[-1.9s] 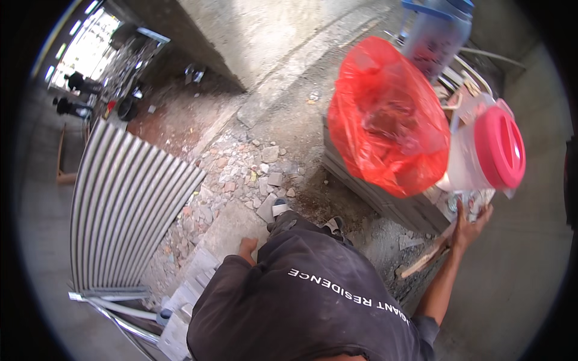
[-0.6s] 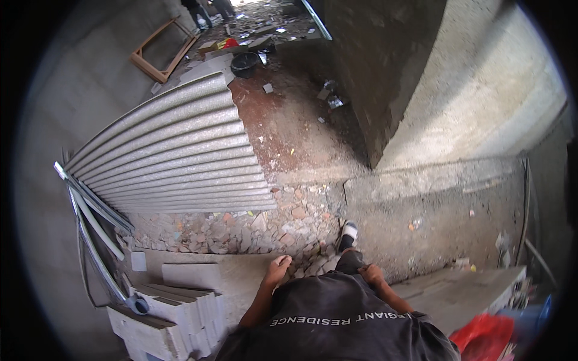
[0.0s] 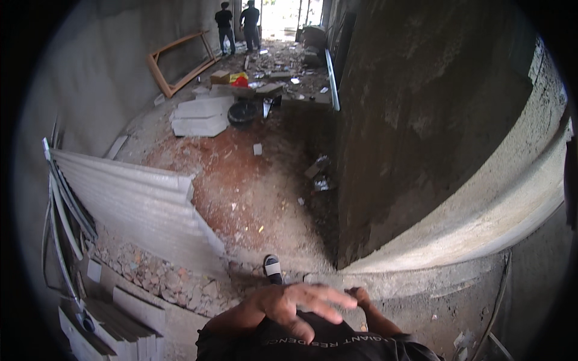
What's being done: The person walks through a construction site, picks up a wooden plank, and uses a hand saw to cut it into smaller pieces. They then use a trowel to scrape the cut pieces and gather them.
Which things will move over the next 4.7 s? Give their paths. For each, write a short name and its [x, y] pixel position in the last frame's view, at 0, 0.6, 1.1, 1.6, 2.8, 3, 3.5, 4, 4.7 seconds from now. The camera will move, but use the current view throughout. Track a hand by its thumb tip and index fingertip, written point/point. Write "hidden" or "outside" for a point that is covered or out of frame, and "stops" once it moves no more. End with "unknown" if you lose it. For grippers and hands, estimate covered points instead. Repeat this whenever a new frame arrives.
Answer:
left hand: [310, 338]/[337, 322] [313, 96]/[318, 98] [334, 52]/[347, 57] [316, 65]/[317, 68] [271, 88]/[268, 93] [280, 71]/[280, 76] [285, 18]/[286, 18] [250, 27]/[251, 26] [254, 104]/[256, 105]
right hand: [344, 290]/[348, 294] [325, 220]/[329, 223] [336, 186]/[339, 192] [327, 144]/[329, 148] [310, 100]/[312, 104] [318, 89]/[319, 93] [312, 100]/[315, 103] [306, 71]/[308, 74] [312, 62]/[314, 64]

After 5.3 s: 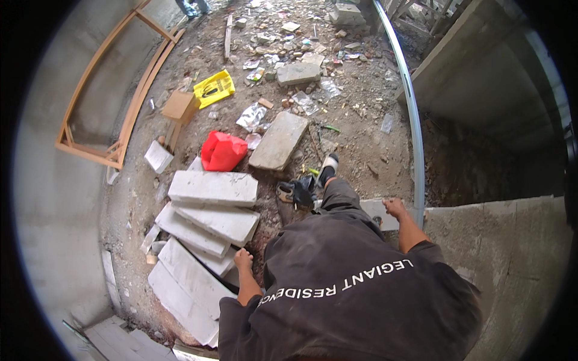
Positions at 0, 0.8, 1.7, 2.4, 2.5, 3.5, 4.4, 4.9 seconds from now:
left hand: [243, 248]/[247, 250] [286, 144]/[284, 150] [276, 114]/[275, 120] [305, 108]/[304, 115] [305, 101]/[303, 108] [281, 94]/[283, 101] [266, 105]/[262, 107] [214, 92]/[219, 93]
right hand: [381, 201]/[385, 207] [397, 138]/[399, 145] [382, 100]/[384, 104] [374, 65]/[377, 69] [375, 65]/[378, 68] [333, 45]/[337, 48] [256, 39]/[256, 38] [175, 58]/[179, 58]

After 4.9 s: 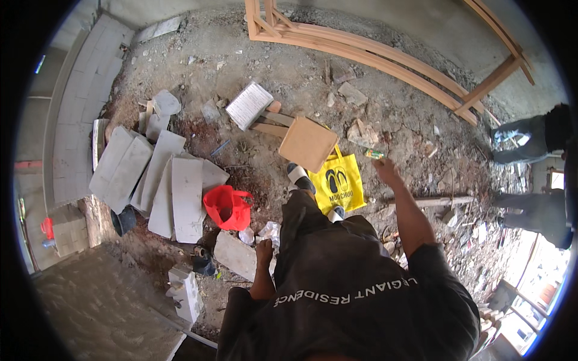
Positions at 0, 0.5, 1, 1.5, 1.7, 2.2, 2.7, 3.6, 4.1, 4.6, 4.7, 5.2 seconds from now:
wide grey-brown wooden plank: [280, 119] [280, 119] [280, 119] [280, 119] [294, 122] [299, 107] [263, 148] [267, 182] [238, 181] [247, 283] [261, 310] [337, 359]
narrow tan wooden plank: [270, 130] [270, 130] [270, 130] [270, 130] [270, 130] [270, 130] [270, 130] [290, 129] [222, 115] [216, 234] [228, 272] [326, 354]
brown cardboard box: [307, 143] [307, 143] [309, 155] [291, 195] stops
left hand: [269, 238]/[272, 240] [295, 210]/[294, 214] [336, 210]/[326, 211] [332, 211]/[325, 212] [332, 213]/[326, 214] [336, 210]/[330, 212] [300, 163]/[301, 165] [294, 193]/[295, 194] [253, 176]/[251, 175] [264, 274]/[257, 266] [277, 300]/[270, 292] [333, 349]/[323, 342]
right hand: [373, 162]/[377, 166] [352, 140]/[357, 143] [318, 131]/[322, 130] [306, 143]/[312, 137] [311, 139]/[313, 124] [320, 118]/[318, 104] [310, 160]/[302, 147] [327, 135]/[327, 141] [304, 116]/[285, 117] [316, 205]/[281, 198] [319, 237]/[284, 231] [335, 320]/[315, 329]

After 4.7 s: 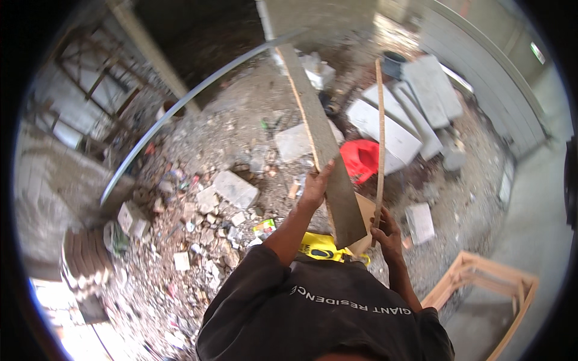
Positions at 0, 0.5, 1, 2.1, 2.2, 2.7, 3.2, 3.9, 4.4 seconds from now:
wide grey-brown wooden plank: [320, 140] [167, 148] [162, 144] [137, 116] [131, 115] [122, 109] [133, 75] [149, 42] [149, 47]
narrow tan wooden plank: [381, 149] [213, 151] [193, 143] [179, 150] [175, 149] [163, 144] [160, 107] [163, 80] [176, 56]
left hand: [331, 164]/[334, 161] [214, 161]/[226, 158] [208, 140]/[211, 142] [173, 153]/[181, 151] [168, 152]/[177, 149] [156, 145]/[166, 144] [159, 105]/[165, 108] [168, 82]/[172, 85] [164, 76]/[173, 77]
right hand: [372, 231]/[379, 208] [255, 188]/[257, 165] [242, 155]/[238, 134] [216, 148]/[209, 136] [209, 149]/[204, 138] [196, 141]/[192, 131] [192, 99]/[186, 96] [195, 83]/[192, 72] [190, 66]/[194, 58]

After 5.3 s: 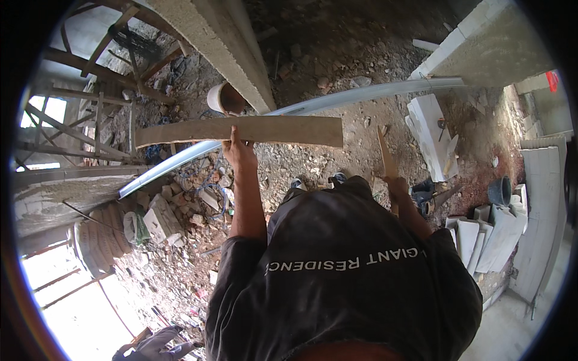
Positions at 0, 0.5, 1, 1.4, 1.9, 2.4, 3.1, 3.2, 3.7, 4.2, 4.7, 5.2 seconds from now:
wide grey-brown wooden plank: [239, 129] [261, 121] [337, 125] [364, 147] [324, 139] [351, 129] [406, 134] [407, 130] [405, 117] [405, 111] stops
narrow tan wooden plank: [389, 167] [394, 146] [397, 126] stops
left hand: [233, 127]/[228, 125] [275, 122]/[266, 116] [334, 139]/[331, 137] [349, 150]/[340, 139] [309, 139]/[298, 138] [337, 126]/[324, 126] [397, 132]/[385, 130] [398, 129]/[386, 128] [395, 116]/[386, 115] [396, 112]/[387, 111] stops
right hand: [383, 179]/[393, 183] [342, 120]/[347, 108] [349, 126]/[355, 122] [354, 152]/[361, 146] [370, 166]/[377, 162] [378, 211]/[377, 216] [414, 229]/[412, 233] [414, 225]/[411, 230] [427, 209]/[426, 213] [419, 208]/[423, 212] [414, 208]/[421, 210] [432, 206]/[435, 208]

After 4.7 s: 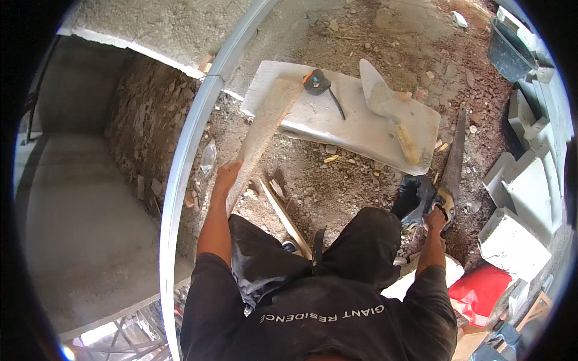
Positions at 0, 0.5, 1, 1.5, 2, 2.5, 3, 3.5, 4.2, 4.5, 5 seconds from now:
wide grey-brown wooden plank: [260, 135] [258, 131] [257, 150] [255, 157] [253, 159] [255, 157] [256, 160] [261, 157] [256, 157] [255, 160] [261, 165]
hand saw: [452, 167] [460, 175] [404, 162] [296, 193] [295, 200] [286, 203] [275, 192] [258, 171] [247, 167] [242, 171] [257, 176]
left hand: [242, 161]/[237, 167] [239, 157]/[234, 166] [250, 153]/[245, 159] [253, 152]/[249, 161] [249, 157]/[245, 162] [243, 157]/[246, 160] [248, 160]/[249, 157] [250, 155]/[254, 157] [252, 163]/[246, 159] [259, 177]/[241, 158] [266, 178]/[251, 161]
right hand: [425, 217]/[437, 207] [444, 209]/[451, 205] [447, 239]/[459, 226] [346, 244]/[351, 237] [342, 249]/[347, 244] [324, 245]/[328, 240] [310, 228]/[316, 224] [289, 204]/[294, 198] [273, 191]/[279, 188] [266, 196]/[272, 192] [284, 209]/[289, 204]

